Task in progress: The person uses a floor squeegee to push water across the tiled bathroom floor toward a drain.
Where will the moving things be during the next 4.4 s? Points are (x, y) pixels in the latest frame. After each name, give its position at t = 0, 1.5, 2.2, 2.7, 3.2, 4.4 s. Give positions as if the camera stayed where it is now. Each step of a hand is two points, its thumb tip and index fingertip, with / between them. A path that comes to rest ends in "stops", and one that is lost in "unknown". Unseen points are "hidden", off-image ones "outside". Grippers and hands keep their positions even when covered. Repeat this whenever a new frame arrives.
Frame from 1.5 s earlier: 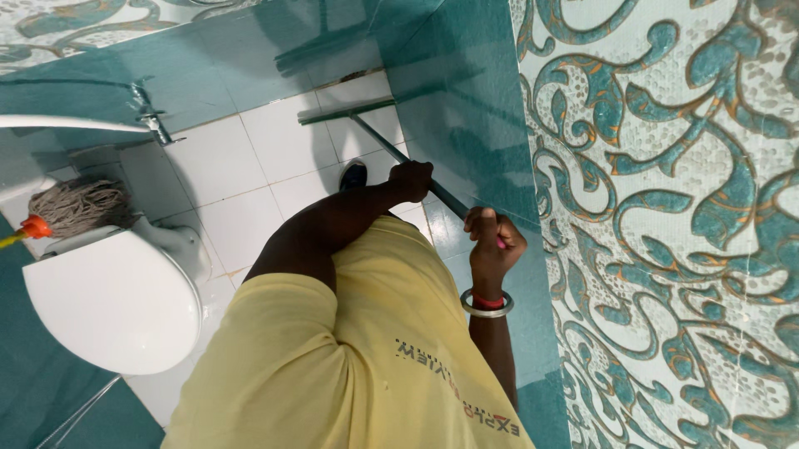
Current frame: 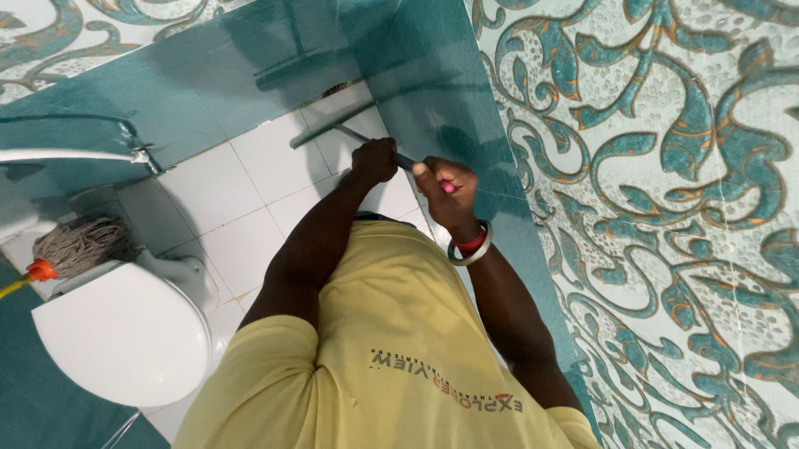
green floor squeegee with pink handle tip: (372, 146) (374, 155) (365, 168) (373, 251) (347, 301) outside
left hand: (393, 162)/(391, 157) (402, 180)/(398, 173) (399, 176)/(390, 166) (406, 244)/(395, 232) (377, 295)/(371, 291) outside
right hand: (419, 167)/(434, 192) (439, 201)/(443, 227) (408, 233)/(424, 245) (419, 356)/(439, 363) outside/(455, 430) outside

